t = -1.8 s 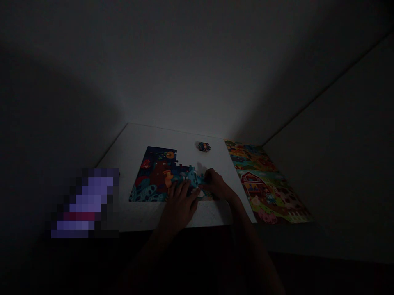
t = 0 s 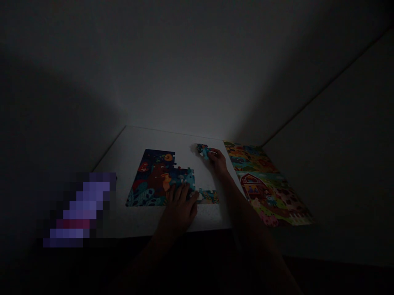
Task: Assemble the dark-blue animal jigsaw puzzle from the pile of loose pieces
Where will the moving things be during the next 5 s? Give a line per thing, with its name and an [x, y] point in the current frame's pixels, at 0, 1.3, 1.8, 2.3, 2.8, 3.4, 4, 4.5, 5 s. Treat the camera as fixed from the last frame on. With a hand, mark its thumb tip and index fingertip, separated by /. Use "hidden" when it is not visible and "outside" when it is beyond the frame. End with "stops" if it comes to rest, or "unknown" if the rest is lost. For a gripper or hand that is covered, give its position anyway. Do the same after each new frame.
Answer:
teal puzzle piece: [206, 153] [201, 147] stops
dark-blue puzzle piece with orange figure: [168, 157] [168, 157] [168, 157] [168, 157] [168, 157] [171, 157] [172, 154] [173, 155] [176, 150]
left hand: [194, 203]/[198, 193] [194, 202]/[198, 193] [194, 202]/[197, 192] [193, 202]/[194, 191] [190, 202]/[192, 191] [172, 164]/[174, 161] [171, 163]/[171, 154] [172, 157]/[175, 151] [179, 150]/[182, 148]
right hand: [208, 153]/[211, 150] [205, 145]/[205, 146] [210, 151]/[211, 150] [208, 177]/[206, 178] [209, 205]/[211, 188] [211, 202]/[212, 189] stops

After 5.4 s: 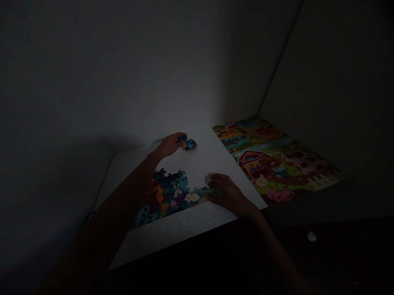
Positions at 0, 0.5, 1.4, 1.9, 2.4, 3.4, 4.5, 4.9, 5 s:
green and tan puzzle piece: hidden hidden [212, 191] [213, 190] [214, 191] [193, 140] [190, 144] stops
left hand: [184, 143]/[186, 137] [191, 141]/[191, 136] [200, 203]/[204, 197] [199, 201]/[201, 193] [199, 203]/[201, 194] [196, 199]/[201, 193] [188, 202]/[196, 197] [163, 205]/[167, 195] [166, 201]/[169, 193]
right hand: [211, 198]/[208, 187] [210, 198]/[208, 186] [209, 197]/[207, 185] [210, 196]/[209, 186] [208, 194]/[212, 188] [191, 137]/[195, 139] [192, 142]/[192, 145] [187, 150]/[188, 154] [186, 155]/[188, 159]

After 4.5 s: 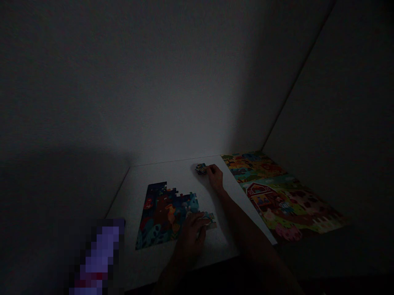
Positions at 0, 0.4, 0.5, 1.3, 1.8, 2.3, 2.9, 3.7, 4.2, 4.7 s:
teal and blue puzzle piece: [191, 199] [191, 199] [191, 199] [190, 197] [191, 196] [191, 199] [186, 188] [200, 162] [202, 165] [203, 166]
left hand: [201, 226]/[208, 222] [175, 226]/[179, 216] [178, 222]/[181, 214] [188, 205]/[190, 194] [190, 202]/[191, 191] [193, 200]/[191, 193] [188, 191]/[184, 182] [200, 165]/[201, 157] [203, 166]/[203, 160] [202, 166]/[202, 164]
right hand: [207, 167]/[206, 170] [202, 174]/[202, 178] [201, 178]/[201, 183] [199, 189]/[198, 190] [198, 193]/[196, 193] [195, 190]/[193, 188] [188, 197]/[188, 188] [184, 198]/[185, 188] stops

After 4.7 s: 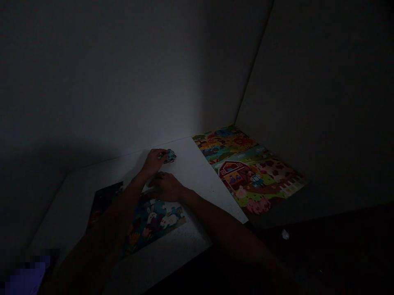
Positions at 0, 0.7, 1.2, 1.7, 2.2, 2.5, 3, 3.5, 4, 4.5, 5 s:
green and white puzzle piece: [177, 216] [177, 216] [177, 216] [179, 212] [178, 213] [178, 212] [175, 215] [174, 215] [171, 219] [169, 219] [171, 218]
left hand: [167, 154]/[168, 152] [132, 184]/[135, 178] [128, 185]/[132, 182] [129, 184]/[133, 182] [128, 186]/[132, 182] [129, 187]/[133, 183] stops
right hand: [146, 197]/[148, 188] [150, 193]/[150, 187] [160, 193]/[162, 194] [169, 230]/[170, 209] [171, 228]/[171, 210] [173, 226]/[173, 211] [169, 221]/[171, 212] [171, 216]/[167, 214] [166, 221]/[165, 219] [165, 224]/[163, 219] [164, 225]/[167, 215]

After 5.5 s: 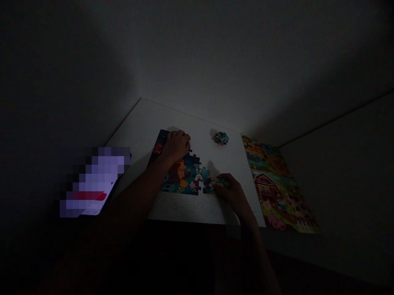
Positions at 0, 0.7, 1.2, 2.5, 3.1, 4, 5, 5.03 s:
green and white puzzle piece: [219, 184] [231, 159] [224, 136] stops
left hand: [188, 143]/[189, 141] [189, 142]/[189, 142] [189, 141]/[189, 142] [178, 140]/[185, 134] [189, 146]/[189, 145] [189, 150]/[195, 146] [191, 142]/[194, 139] [191, 141]/[194, 138]
right hand: [214, 185]/[217, 179] [231, 156]/[233, 154] [230, 133]/[233, 135] [209, 148]/[208, 150] [198, 160]/[199, 155] [187, 159]/[194, 153] stops

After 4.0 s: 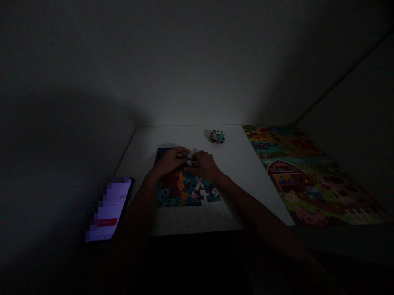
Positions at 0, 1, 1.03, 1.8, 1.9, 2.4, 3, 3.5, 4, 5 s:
dark-blue puzzle piece: [184, 158] [184, 155] [184, 154] [204, 137] [210, 133] [219, 132] [217, 135] stops
left hand: [185, 160]/[189, 154] [183, 151]/[187, 147] [183, 151]/[187, 146] [205, 135]/[209, 129] [210, 131]/[214, 125] [219, 130]/[223, 126] [214, 129]/[217, 127] [174, 150]/[180, 147] stops
right hand: [185, 168]/[192, 161] [184, 171]/[190, 162] [184, 171]/[190, 162] [188, 163]/[190, 162] [188, 163]/[190, 162] [189, 161]/[190, 161] [191, 161]/[190, 162] [195, 163]/[192, 160] [201, 162]/[197, 161] [203, 184]/[205, 175]

